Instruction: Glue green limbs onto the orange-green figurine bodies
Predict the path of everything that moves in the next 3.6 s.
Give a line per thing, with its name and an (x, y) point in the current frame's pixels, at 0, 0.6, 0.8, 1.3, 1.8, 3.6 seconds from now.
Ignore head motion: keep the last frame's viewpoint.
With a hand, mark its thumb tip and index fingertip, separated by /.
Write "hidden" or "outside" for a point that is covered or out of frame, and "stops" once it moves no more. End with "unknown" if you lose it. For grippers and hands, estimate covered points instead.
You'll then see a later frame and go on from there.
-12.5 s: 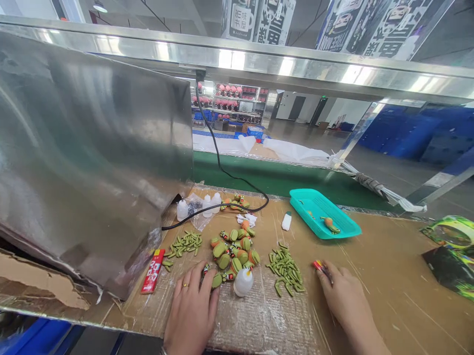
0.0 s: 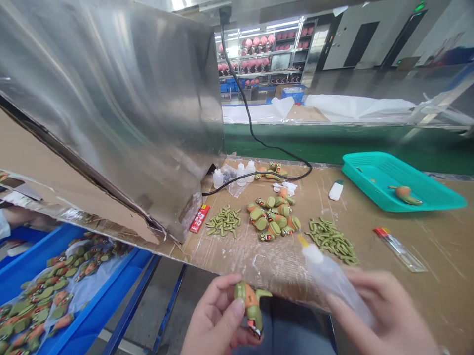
white glue bottle with yellow nozzle: (333, 283) (313, 242) stops
orange-green figurine body: (250, 306) (204, 286) (195, 285) (208, 294) (218, 287) (278, 319)
small green limb: hidden hidden hidden (239, 243) (240, 260) hidden
left hand: (247, 298)/(244, 280) (200, 278)/(198, 266) (193, 277)/(191, 265) (204, 284)/(206, 272) (213, 275)/(212, 266) (279, 295)/(267, 290)
right hand: (324, 287)/(333, 277) (235, 234)/(236, 238) (235, 234)/(236, 237) (245, 243)/(243, 246) (245, 258)/(242, 260) (268, 348)/(265, 286)

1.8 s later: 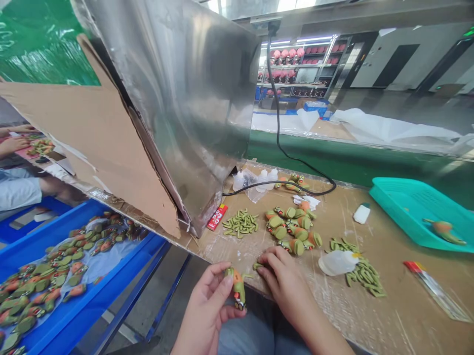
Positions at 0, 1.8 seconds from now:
orange-green figurine body: (237, 287) (302, 334)
left hand: (235, 274)/(231, 266) (305, 309)/(288, 301)
right hand: (261, 265)/(258, 267) outside/(290, 296)

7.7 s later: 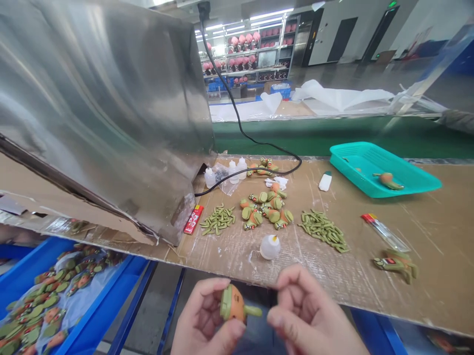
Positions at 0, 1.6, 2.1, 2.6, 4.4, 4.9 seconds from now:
white glue bottle with yellow nozzle: (270, 247) hidden hidden (305, 267) (287, 232) (287, 232)
orange-green figurine body: (233, 306) hidden hidden (227, 306) (230, 323) (239, 321)
small green limb: (253, 311) hidden hidden (241, 290) hidden hidden

